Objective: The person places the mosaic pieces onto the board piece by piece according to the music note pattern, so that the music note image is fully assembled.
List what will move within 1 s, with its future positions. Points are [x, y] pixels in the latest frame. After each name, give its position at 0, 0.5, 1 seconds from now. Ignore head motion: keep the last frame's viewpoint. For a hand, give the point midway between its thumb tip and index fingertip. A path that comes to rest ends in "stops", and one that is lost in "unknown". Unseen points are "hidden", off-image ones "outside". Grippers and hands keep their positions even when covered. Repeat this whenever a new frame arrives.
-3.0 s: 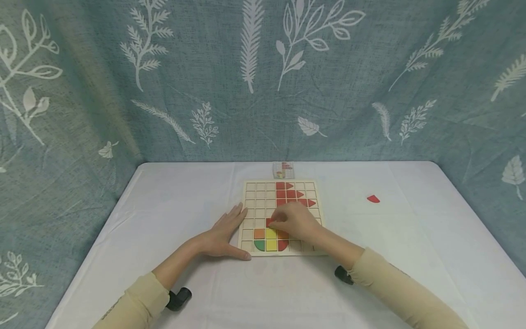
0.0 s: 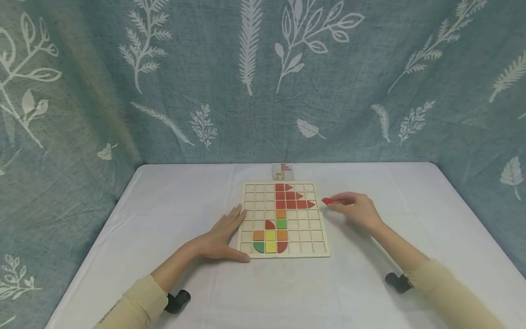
red quarter-circle mosaic piece: [327, 200] [269, 222] hidden
right hand: [317, 202] [261, 220] unknown

